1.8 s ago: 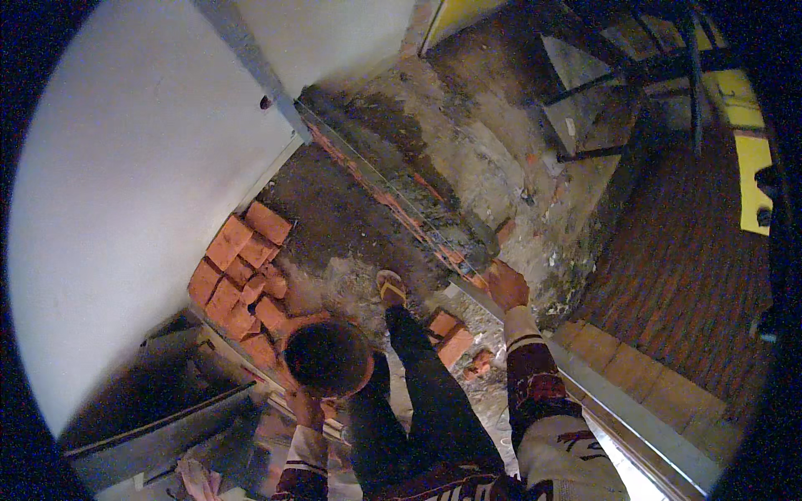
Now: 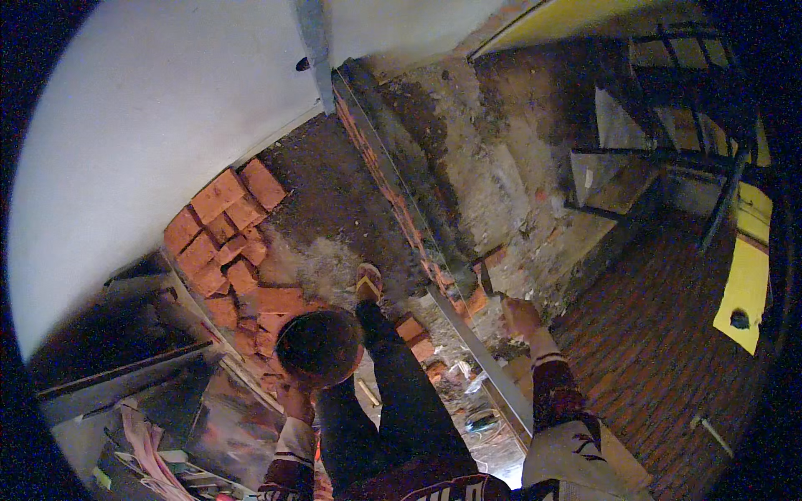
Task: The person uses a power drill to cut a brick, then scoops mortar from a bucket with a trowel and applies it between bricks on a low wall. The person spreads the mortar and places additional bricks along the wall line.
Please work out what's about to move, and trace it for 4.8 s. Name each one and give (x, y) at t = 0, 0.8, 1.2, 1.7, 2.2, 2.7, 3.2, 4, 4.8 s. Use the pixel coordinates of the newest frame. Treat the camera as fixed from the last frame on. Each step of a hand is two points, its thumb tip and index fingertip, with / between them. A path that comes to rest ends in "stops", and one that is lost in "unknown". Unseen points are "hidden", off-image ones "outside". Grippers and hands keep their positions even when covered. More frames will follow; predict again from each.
orange mortar bucket: (320, 348) (337, 349) (340, 348) (333, 357) (336, 359) (338, 350) (301, 337) (215, 423) (238, 469)
wooden-handled trowel: (486, 281) (475, 194) (445, 274) (415, 118) (430, 115) (475, 213) (460, 249) (230, 403) (274, 418)
left hand: (295, 374)/(293, 375) (318, 384)/(316, 387) (325, 383)/(324, 387) (322, 391)/(318, 395) (325, 391)/(323, 395) (327, 386)/(320, 386) (277, 362)/(258, 354) (183, 425)/(178, 438) (203, 461)/(197, 476)
right hand: (503, 301)/(498, 309) (484, 215)/(484, 206) (475, 292)/(467, 269) (430, 136)/(437, 131) (432, 120)/(444, 121) (479, 225)/(491, 233) (461, 274)/(468, 265) (263, 425)/(261, 396) (296, 435)/(293, 415)

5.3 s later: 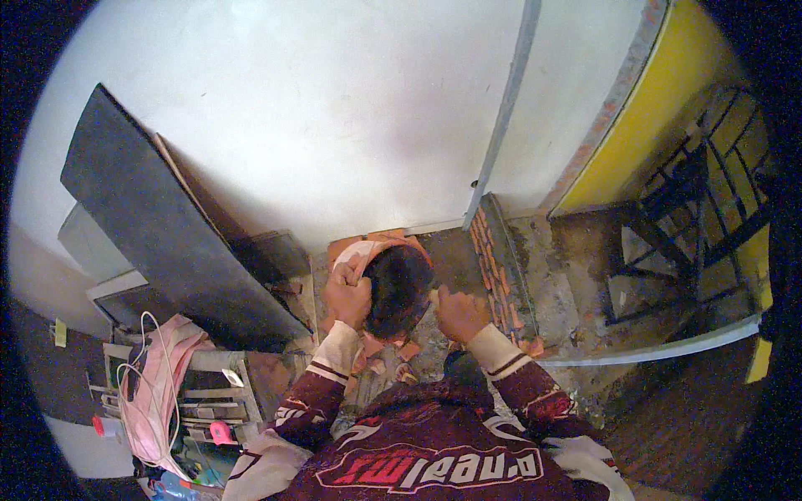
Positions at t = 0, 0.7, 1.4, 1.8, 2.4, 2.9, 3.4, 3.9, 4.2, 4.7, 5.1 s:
orange mortar bucket: (387, 287) (391, 293) (401, 288) (401, 292) (422, 298) (372, 350) (378, 355) (392, 351) (381, 360) (389, 353) (404, 352)
wooden-handled trowel: (420, 296) (425, 299) (432, 300) (396, 336) (480, 324) (530, 334) (539, 327) (536, 336) (536, 347) (557, 352) (521, 290)
left hand: (360, 280)/(352, 283) (366, 291)/(362, 293) (375, 279)/(364, 285) (369, 280)/(358, 280) (390, 298)/(383, 298) (338, 350)/(332, 348) (342, 361)/(337, 361) (354, 357)/(347, 358) (347, 365)/(340, 365) (354, 363)/(347, 362) (368, 357)/(361, 358)
right hand: (433, 311)/(440, 302) (441, 311)/(448, 303) (452, 312)/(456, 301) (403, 352)/(402, 344) (483, 340)/(483, 345) (538, 342)/(541, 343) (539, 337)/(541, 340) (535, 345)/(540, 352) (538, 353)/(543, 362) (551, 361)/(553, 363) (519, 298)/(521, 297)

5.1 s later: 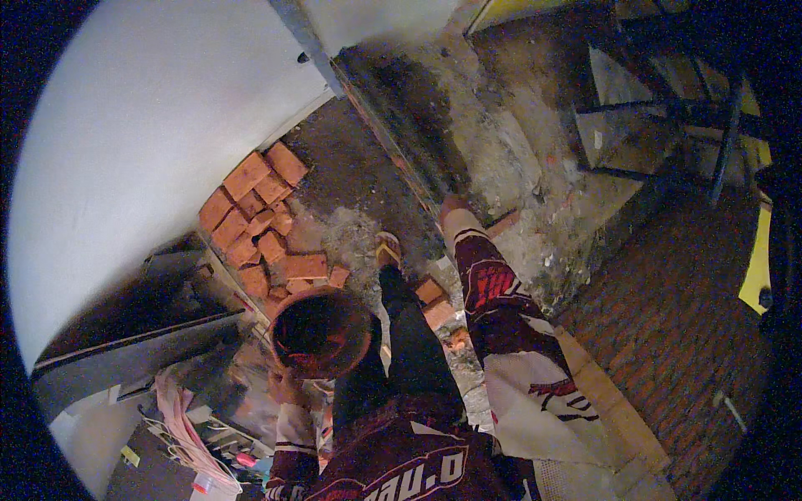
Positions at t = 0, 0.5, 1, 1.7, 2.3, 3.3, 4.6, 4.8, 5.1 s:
orange mortar bucket: (321, 333) (281, 309) (222, 337) (218, 372) (230, 380) (260, 334) (286, 363) (285, 360) (297, 382)
wooden-handled trowel: (441, 190) (311, 308) (231, 315) (244, 370) (268, 339) (288, 352) (491, 297) (473, 282) (481, 302)
left hand: (289, 367)/(284, 371) (253, 331)/(243, 331) (188, 348)/(183, 362) (179, 378)/(171, 392) (184, 376)/(177, 393) (213, 341)/(205, 354) (249, 377)/(246, 380) (244, 377)/(243, 382) (257, 397)/(256, 401)
right hand: (441, 208)/(445, 198) (373, 349)/(358, 320) (267, 358)/(261, 321) (291, 397)/(272, 366) (310, 361)/(294, 336) (312, 383)/(312, 360) (483, 326)/(499, 314) (476, 306)/(489, 299) (486, 322)/(492, 319)

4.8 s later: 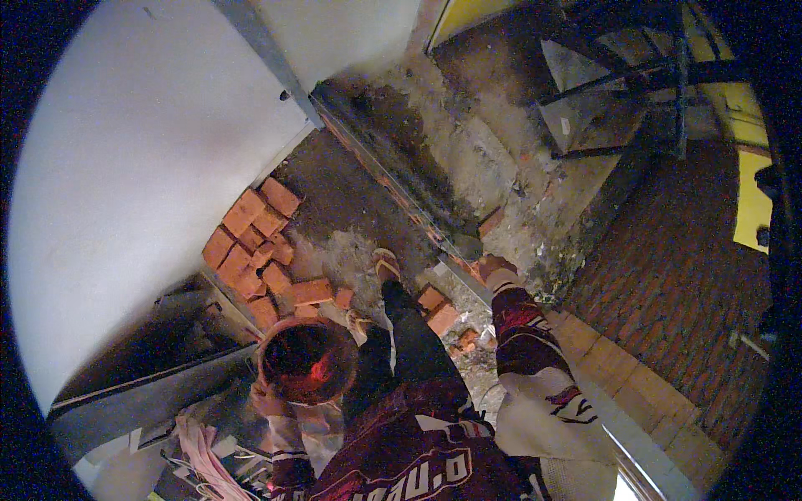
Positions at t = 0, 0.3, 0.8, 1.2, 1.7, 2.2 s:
orange mortar bucket: (308, 359) (323, 373) (321, 373) (331, 372) (337, 369) (339, 362)
wooden-handled trowel: (469, 248) (481, 272) (497, 278) (486, 226) (497, 259) (494, 266)
left hand: (266, 380)/(265, 387) (281, 391)/(280, 397) (287, 392)/(280, 390) (292, 389)/(285, 386) (291, 383)/(291, 379) (293, 375)/(292, 381)
right hand: (477, 267)/(487, 262) (491, 287)/(496, 287) (510, 283)/(513, 282) (497, 230)/(500, 228) (501, 259)/(506, 257) (502, 268)/(511, 264)

